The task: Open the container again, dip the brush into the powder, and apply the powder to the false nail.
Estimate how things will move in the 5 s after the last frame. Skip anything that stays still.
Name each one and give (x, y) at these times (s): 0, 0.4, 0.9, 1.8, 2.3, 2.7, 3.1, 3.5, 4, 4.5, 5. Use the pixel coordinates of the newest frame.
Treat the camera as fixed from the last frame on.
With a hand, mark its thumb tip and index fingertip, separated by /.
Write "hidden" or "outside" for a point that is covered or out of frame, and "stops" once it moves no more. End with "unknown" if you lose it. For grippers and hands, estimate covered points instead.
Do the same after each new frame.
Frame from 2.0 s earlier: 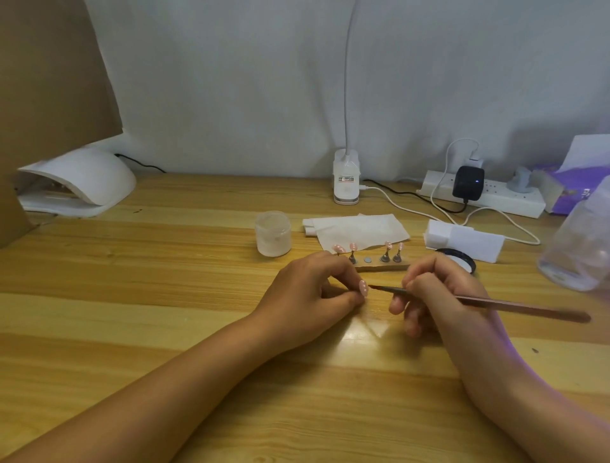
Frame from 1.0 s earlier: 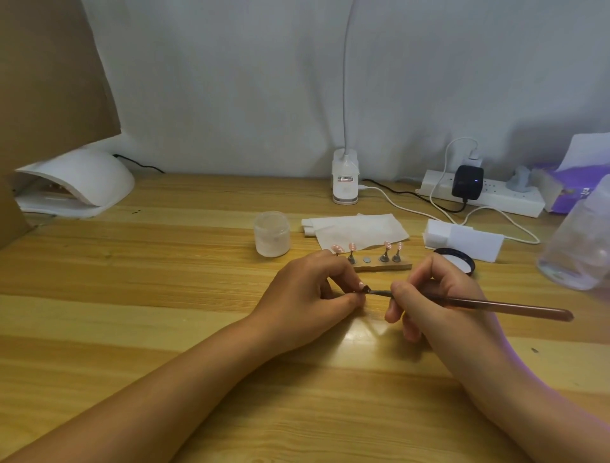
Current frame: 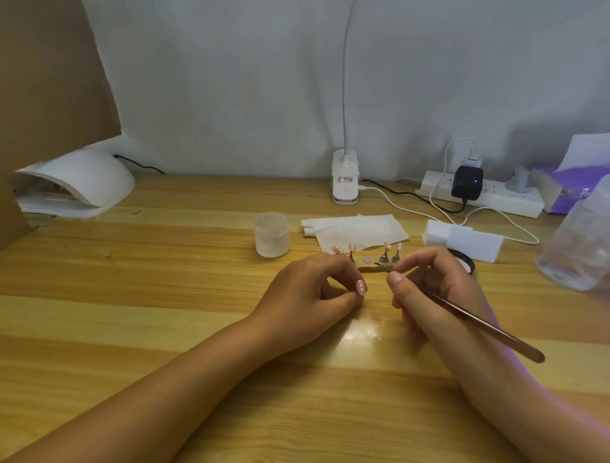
copper-handled nail brush: (459, 310) (464, 314) (464, 314) (458, 325) (459, 321) (463, 326) (457, 324) (470, 324) (463, 325) (484, 312) (481, 311)
left hand: (362, 296)/(364, 293) (360, 295)/(363, 292) (364, 299)/(366, 296) (360, 298)/(364, 293) (363, 299)/(365, 296) (361, 300)/(366, 295) (363, 299)/(363, 294) (362, 300)/(366, 296) (360, 299)/(364, 294) (368, 300)/(368, 291) (373, 302)/(360, 279)
right hand: (387, 271)/(394, 266) (384, 283)/(399, 281) (381, 279)/(397, 285) (369, 298)/(386, 291) (372, 291)/(390, 288) (373, 309)/(388, 300) (368, 298)/(386, 291) (377, 307)/(390, 299) (373, 307)/(386, 299) (389, 280)/(404, 286) (389, 278)/(403, 286)

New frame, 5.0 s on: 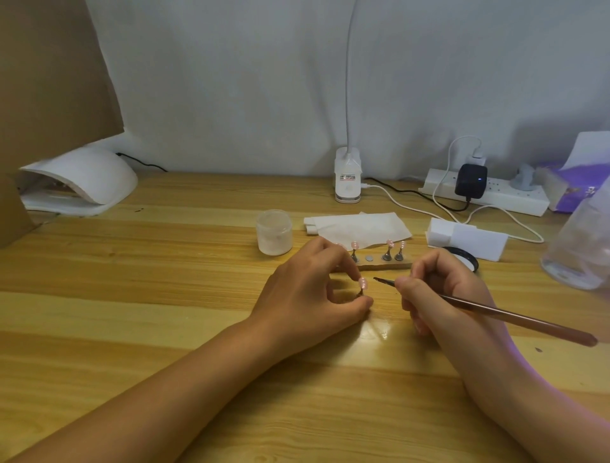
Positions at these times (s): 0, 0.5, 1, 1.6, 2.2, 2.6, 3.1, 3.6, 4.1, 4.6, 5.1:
copper-handled nail brush: (485, 309) (487, 310) (485, 315) (472, 308) (446, 290) (467, 298) (446, 300) (468, 301) (467, 309) (464, 313) (463, 318)
small frosted jar: (274, 232) (274, 232) (288, 229) (354, 267) (359, 272) (338, 254) (332, 247) (283, 237) stops
left hand: (377, 301)/(363, 277) (297, 237)/(263, 195) (311, 240)/(273, 198) (361, 292)/(352, 231) (367, 295)/(360, 235) (358, 274)/(335, 221) (347, 264)/(320, 216) (302, 247)/(268, 213) (368, 296)/(358, 272) (365, 297)/(367, 291) (363, 297)/(357, 291)
right hand: (392, 276)/(407, 284) (394, 278)/(408, 285) (390, 278)/(406, 283) (399, 294)/(389, 277) (384, 285)/(387, 270) (402, 282)/(401, 263) (386, 277)/(384, 255) (401, 267)/(404, 268) (389, 273)/(396, 270) (379, 287)/(386, 282) (376, 298)/(387, 292)

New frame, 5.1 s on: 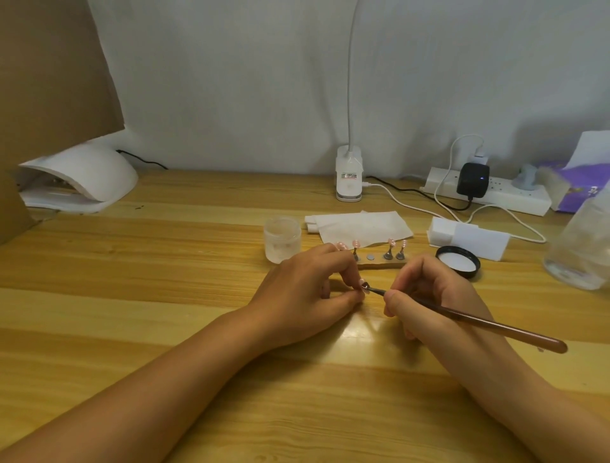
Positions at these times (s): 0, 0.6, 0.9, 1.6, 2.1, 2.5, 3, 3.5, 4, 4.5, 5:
copper-handled nail brush: (465, 317) (458, 319) (469, 321) (466, 301) (476, 302) (463, 314) (464, 319) (442, 321) (435, 323) (440, 319) (442, 319)
pink false nail on metal stand: (364, 286) (362, 284) (365, 286) (364, 288) (362, 287) (359, 287) (359, 286) (366, 275) (389, 286) (394, 281) (395, 283)
left hand: (364, 296)/(358, 290) (364, 296)/(360, 289) (365, 297)/(363, 291) (361, 296)/(361, 286) (362, 292)/(362, 287) (356, 292)/(361, 285) (356, 292)/(361, 286) (366, 281)/(365, 270) (373, 288)/(385, 277) (370, 288)/(370, 269) (351, 273)/(341, 239)
right hand: (378, 297)/(388, 291) (372, 294)/(383, 286) (376, 301)/(389, 295) (390, 273)/(394, 282) (392, 280)/(399, 288) (378, 284)/(391, 279) (376, 299)/(388, 298) (383, 282)/(387, 271) (372, 295)/(385, 264) (377, 291)/(397, 260) (378, 290)/(403, 261)

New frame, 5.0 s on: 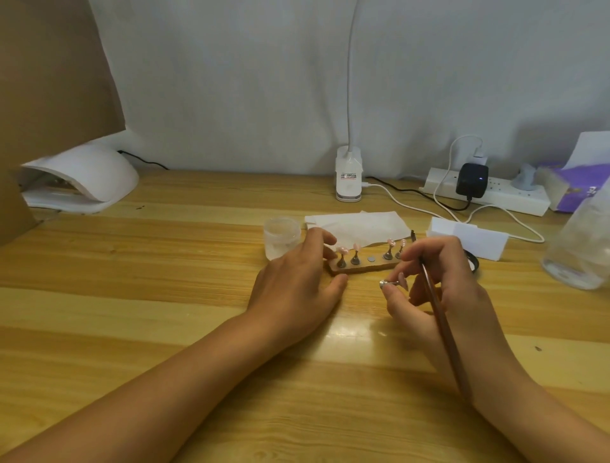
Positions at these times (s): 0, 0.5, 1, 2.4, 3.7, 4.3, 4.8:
copper-handled nail brush: (440, 318) (433, 316) (420, 322) (422, 311) (416, 310) (408, 311) (405, 311)
pink false nail on metal stand: (394, 282) (402, 282) (396, 289) (383, 282) (379, 283) (377, 284) (376, 261)
pink false nail on metal stand: (389, 250) (395, 270) hidden (403, 283) (398, 282) (397, 284) (394, 285)
wooden nail holder base: (372, 263) (375, 285) (382, 292) (381, 292) (378, 294) (376, 295) (375, 272)
left hand: (351, 273)/(340, 239) (357, 306)/(358, 276) (359, 313)/(368, 281) (357, 298)/(362, 277) (353, 297)/(348, 269) (350, 289)/(345, 265) (353, 273)/(343, 250)
right hand: (377, 289)/(401, 260) (393, 294)/(406, 256) (389, 303)/(397, 262) (408, 300)/(405, 255) (395, 294)/(403, 255) (390, 301)/(398, 261) (383, 297)/(397, 259)

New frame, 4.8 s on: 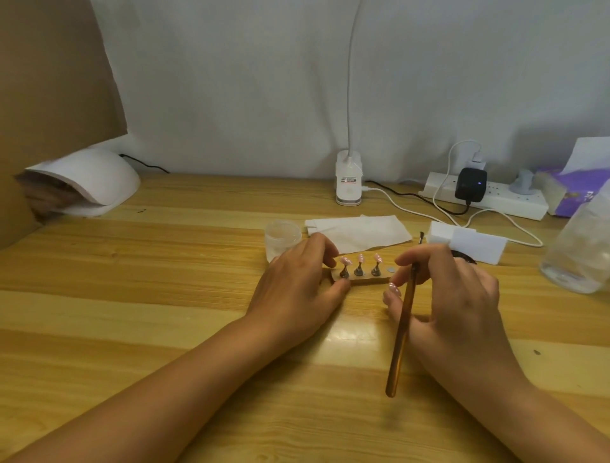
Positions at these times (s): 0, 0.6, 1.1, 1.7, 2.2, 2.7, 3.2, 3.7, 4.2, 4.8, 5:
copper-handled nail brush: (405, 315) (396, 327) (405, 324) (414, 307) (411, 304) (411, 305) (478, 289) (460, 273) (438, 271) (453, 274) (459, 281)
small frosted jar: (283, 240) (283, 240) (283, 240) (283, 240) (283, 240) (293, 243) (370, 259) (376, 261) (380, 262) (370, 258) (334, 247)
pink false nail on metal stand: (376, 265) (390, 251) stops
pink false nail on metal stand: (394, 289) (386, 303) (377, 299) (375, 287) (335, 243) (324, 250) (384, 307) (386, 310) (387, 312) (381, 305) (353, 275)
wooden nail holder base: (376, 276) (388, 256) stops
left hand: (353, 277)/(343, 254) (349, 276)/(340, 247) (385, 318)/(373, 282) (376, 301)/(376, 288) (341, 251)/(334, 246) (333, 257)/(329, 252) (387, 316)/(387, 306) (388, 314)/(386, 306) (386, 314)/(387, 306) (382, 312)/(382, 304) (357, 285)/(358, 277)
right hand: (383, 301)/(397, 264) (367, 316)/(382, 280) (365, 310)/(384, 270) (368, 307)/(405, 265) (364, 302)/(389, 271) (366, 298)/(387, 267) (449, 249)/(427, 234) (414, 263)/(404, 257) (397, 272)/(399, 265) (406, 267)/(407, 253) (405, 262)/(410, 248)

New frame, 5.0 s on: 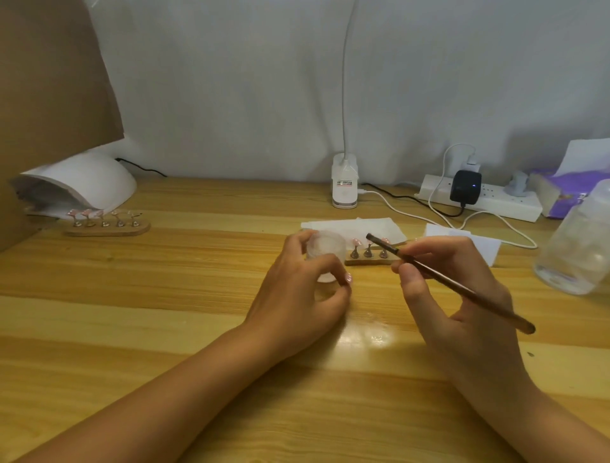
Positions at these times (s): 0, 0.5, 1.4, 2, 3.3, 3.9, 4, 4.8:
copper-handled nail brush: (451, 284) (471, 288) (459, 305) (471, 306) (471, 305) (455, 311) (454, 314) (460, 301)
small frosted jar: (326, 251) (310, 248) stops
pink false nail on metal stand: (348, 278) (337, 249) (360, 287) stops
left hand: (352, 288)/(352, 280) (339, 260)/(338, 255) (356, 294)/(359, 293) (355, 293)/(359, 292) (354, 293)/(356, 292) (354, 290)/(355, 291) (353, 290)/(357, 290) (358, 295)/(360, 292)
right hand: (398, 265)/(403, 251) (425, 253)/(416, 251) (387, 275)/(400, 284) (392, 284)/(405, 290) (390, 285)/(400, 292) (371, 291)/(385, 283) (373, 293)/(386, 287) (385, 274)/(397, 284)

